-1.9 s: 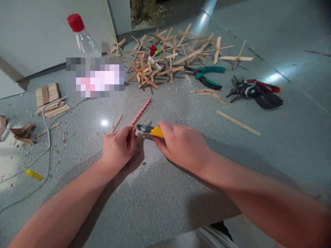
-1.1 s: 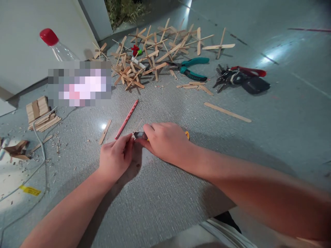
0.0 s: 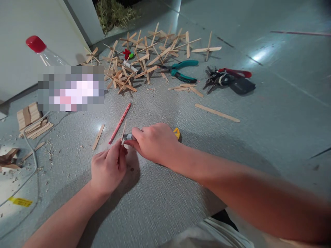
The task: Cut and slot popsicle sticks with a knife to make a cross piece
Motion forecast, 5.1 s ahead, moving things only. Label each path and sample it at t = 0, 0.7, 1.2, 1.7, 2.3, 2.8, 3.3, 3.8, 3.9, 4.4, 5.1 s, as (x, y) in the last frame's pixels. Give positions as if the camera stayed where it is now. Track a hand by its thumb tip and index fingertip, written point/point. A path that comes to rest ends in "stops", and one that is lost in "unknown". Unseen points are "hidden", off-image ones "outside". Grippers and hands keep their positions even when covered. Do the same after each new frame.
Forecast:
yellow utility knife: (150, 137) (152, 140) (160, 140) (160, 139) (160, 139) (160, 140) (160, 142) (162, 142) (163, 143) (171, 147) (169, 145)
wooden popsicle stick: (123, 136) (124, 137) (127, 137) (127, 138) (124, 143) (124, 143) (124, 143) (125, 143) (125, 144) (129, 146) (133, 154)
left hand: (120, 148)/(124, 143) (121, 150)/(125, 145) (125, 150)/(129, 143) (129, 147)/(130, 158) (126, 150)/(123, 169) (124, 152)/(124, 171) (125, 152)/(124, 171) (125, 152)/(124, 171) (126, 153)/(125, 170) (129, 154)/(130, 170) (133, 158)/(134, 149)
right hand: (124, 139)/(139, 138) (129, 140)/(140, 142) (135, 141)/(145, 145) (133, 143)/(147, 145) (134, 148)/(147, 147) (132, 150)/(146, 148) (130, 150)/(146, 149) (134, 149)/(148, 151) (135, 149)/(149, 151) (144, 149)/(155, 155) (140, 155)/(154, 154)

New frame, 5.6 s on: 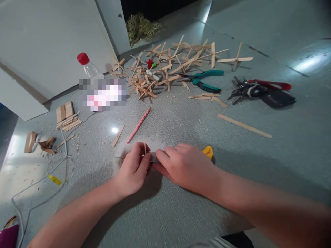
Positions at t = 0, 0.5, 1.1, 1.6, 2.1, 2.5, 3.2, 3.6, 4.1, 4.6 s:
yellow utility knife: (180, 154) (179, 159) (179, 163) (199, 147) (192, 146) (189, 147) (185, 147) stops
wooden popsicle stick: (145, 152) (146, 151) (142, 152) (115, 133) (130, 137) (141, 140) (147, 146) (147, 146) (147, 142) (144, 137)
left hand: (150, 152)/(147, 157) (149, 153)/(148, 160) (145, 154)/(146, 161) (117, 131)/(121, 139) unknown
right hand: (154, 161)/(164, 162) (153, 163)/(163, 165) (152, 165)/(163, 169) (169, 145)/(184, 150) (163, 148)/(180, 149) (175, 143)/(179, 146) (178, 147)/(175, 140) (174, 149)/(168, 146) (172, 146)/(167, 143) (173, 146)/(168, 143)

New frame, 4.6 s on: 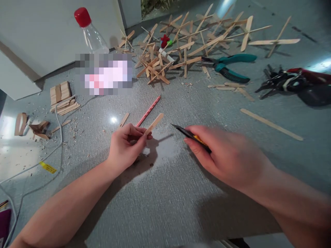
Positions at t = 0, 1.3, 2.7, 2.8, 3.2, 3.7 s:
yellow utility knife: (202, 143) (201, 155) (195, 155) (195, 155) (194, 157) (200, 155)
wooden popsicle stick: (152, 127) (158, 140) (160, 142) (160, 142) (160, 140) (159, 138)
left hand: (149, 136)/(141, 139) (153, 141)/(156, 140) (152, 142)/(158, 143) (153, 142)/(158, 143) (153, 144)/(159, 144) (151, 144)/(157, 144)
right hand: (189, 140)/(182, 136) (182, 150)/(178, 153) (182, 150)/(172, 149) (183, 150)/(172, 149) (189, 156)/(177, 154) (182, 150)/(174, 148)

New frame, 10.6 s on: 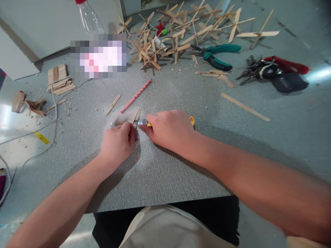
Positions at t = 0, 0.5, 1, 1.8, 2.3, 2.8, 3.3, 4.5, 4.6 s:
yellow utility knife: (163, 123) (164, 122) (163, 122) (162, 122) (162, 122) (163, 123) (161, 122) (174, 109) (175, 109)
right hand: (142, 127)/(152, 125) (142, 126)/(152, 125) (142, 125)/(151, 125) (141, 125)/(151, 124) (141, 125)/(150, 124) (140, 127)/(152, 125) (144, 126)/(155, 123) (156, 115)/(165, 114) (157, 114)/(163, 112)

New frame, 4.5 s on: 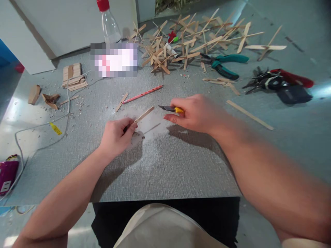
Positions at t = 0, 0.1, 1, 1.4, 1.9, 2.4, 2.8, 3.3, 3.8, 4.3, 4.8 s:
yellow utility knife: (182, 111) (182, 111) (184, 102) (184, 104) (177, 105) (165, 121) (166, 120) (190, 141) (184, 145) (186, 144) (205, 131)
wooden popsicle stick: (142, 116) (143, 118) (147, 127) (149, 127) (149, 127) (148, 127) (144, 124) (144, 131) stops
left hand: (134, 125)/(134, 132) (135, 126)/(135, 133) (138, 129)/(138, 131) (139, 127)/(140, 129) (139, 127)/(141, 128) (139, 127)/(142, 128) (141, 130)/(141, 131) (142, 138)/(149, 123) (144, 142)/(151, 124) (143, 142)/(151, 126) (147, 140)/(141, 139)
right hand: (164, 115)/(172, 116) (165, 114)/(170, 113) (172, 103)/(174, 102) (173, 107)/(176, 99) (169, 109)/(171, 102) (159, 127)/(156, 110) (174, 115)/(158, 109) (164, 136)/(161, 133) (158, 139)/(155, 138) (158, 140)/(150, 136) (166, 124)/(164, 121)

